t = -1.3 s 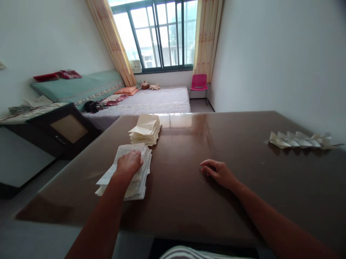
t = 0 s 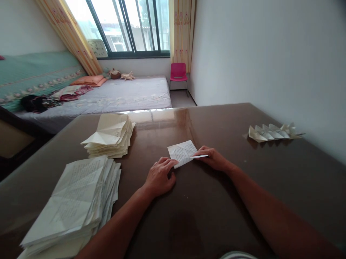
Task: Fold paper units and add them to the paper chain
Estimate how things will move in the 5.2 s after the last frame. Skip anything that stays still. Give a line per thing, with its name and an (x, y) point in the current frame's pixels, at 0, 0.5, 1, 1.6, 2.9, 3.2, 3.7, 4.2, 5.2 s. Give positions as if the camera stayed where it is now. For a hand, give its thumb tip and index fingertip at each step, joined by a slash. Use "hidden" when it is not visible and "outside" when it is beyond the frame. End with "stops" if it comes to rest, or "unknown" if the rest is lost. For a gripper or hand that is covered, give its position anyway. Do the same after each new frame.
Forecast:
left hand: (175, 173)/(179, 164) (173, 159)/(176, 154) (175, 160)/(176, 156) (184, 168)/(188, 160) (175, 164)/(177, 159) (177, 165)/(179, 161) (175, 165)/(179, 161) (178, 163)/(180, 155) (179, 168)/(183, 163)
right hand: (197, 158)/(193, 157) (194, 150)/(194, 144) (193, 149)/(192, 149) (190, 154)/(183, 148) (194, 159)/(194, 155) (201, 157)/(197, 158) (194, 157)/(192, 148) (195, 159)/(192, 146) (193, 165)/(188, 166)

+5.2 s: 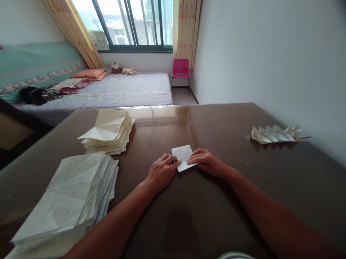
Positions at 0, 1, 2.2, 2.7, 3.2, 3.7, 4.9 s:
left hand: (178, 168)/(183, 163) (175, 160)/(179, 158) (178, 164)/(178, 161) (178, 166)/(179, 160) (180, 167)/(180, 160) (181, 169)/(182, 161) (177, 164)/(175, 150)
right hand: (193, 165)/(187, 166) (186, 150)/(191, 152) (186, 150)/(190, 151) (186, 150)/(190, 151) (186, 150)/(190, 151) (190, 145)/(187, 140) (191, 159)/(192, 140)

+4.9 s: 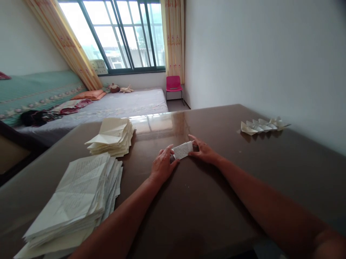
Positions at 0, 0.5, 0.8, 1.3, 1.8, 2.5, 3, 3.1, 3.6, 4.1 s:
left hand: (176, 159)/(174, 147) (179, 164)/(178, 164) (178, 166)/(183, 164) (174, 164)/(179, 164) (175, 164)/(179, 163) (178, 167)/(183, 162) (180, 168)/(184, 161) stops
right hand: (190, 153)/(188, 137) (193, 160)/(184, 152) (192, 164)/(187, 164) (190, 157)/(194, 160) (189, 157)/(194, 159) (189, 156)/(194, 159) (190, 156)/(195, 158) (190, 156)/(195, 158) (191, 160)/(197, 155) (189, 161)/(187, 159)

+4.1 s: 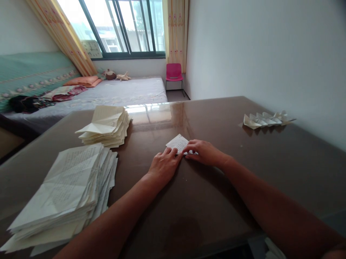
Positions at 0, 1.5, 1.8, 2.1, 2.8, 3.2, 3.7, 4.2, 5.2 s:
white printed paper sheet: (178, 144) (180, 148) stops
left hand: (178, 161)/(183, 154) (175, 159)/(178, 159) (180, 163)/(184, 163) (177, 154)/(176, 155) (174, 154)/(173, 156) (175, 154)/(172, 156) (176, 154)/(175, 150) (180, 167)/(184, 157) (184, 167)/(190, 158)
right hand: (188, 154)/(185, 152) (190, 148)/(186, 150) (188, 159)/(186, 158) (190, 157)/(188, 159) (190, 162)/(183, 158) (188, 160)/(182, 159) (192, 161)/(182, 160) (195, 161)/(182, 159) (199, 150)/(187, 148)

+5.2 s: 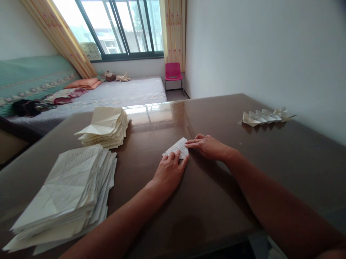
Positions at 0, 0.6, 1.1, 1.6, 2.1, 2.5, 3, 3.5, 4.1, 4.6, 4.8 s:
white printed paper sheet: (177, 149) (179, 149) (185, 149) (184, 148) (178, 149) stops
left hand: (182, 166)/(188, 156) (184, 164)/(189, 158) (179, 158)/(181, 154) (187, 162)/(185, 154) (173, 157)/(179, 152) (176, 160)/(177, 155) (176, 159)/(175, 157) (173, 157)/(173, 157) (169, 151)/(169, 155) (170, 150)/(165, 155) (170, 150)/(164, 154)
right hand: (197, 148)/(185, 147) (188, 144)/(183, 142) (186, 156)/(184, 143) (189, 141)/(184, 130) (185, 147)/(179, 147) (184, 151)/(179, 147) (187, 154)/(181, 149) (186, 152)/(185, 153) (187, 146)/(188, 148) (186, 144)/(190, 146) (186, 144)/(191, 145)

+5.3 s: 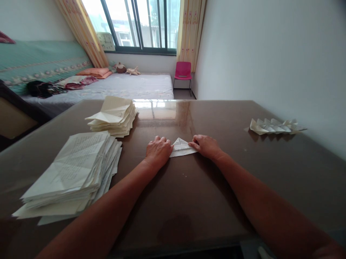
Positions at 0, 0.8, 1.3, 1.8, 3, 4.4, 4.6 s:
left hand: (173, 146)/(168, 148) (181, 155)/(187, 148) (181, 156)/(185, 149) (174, 157)/(175, 153) (179, 158)/(182, 152) (184, 149)/(179, 141) (185, 148)/(182, 145)
right hand: (190, 143)/(194, 145) (190, 142)/(195, 144) (192, 152)/(187, 152) (196, 149)/(195, 151) (192, 152)/(189, 151) (192, 147)/(192, 146) (192, 147)/(192, 146)

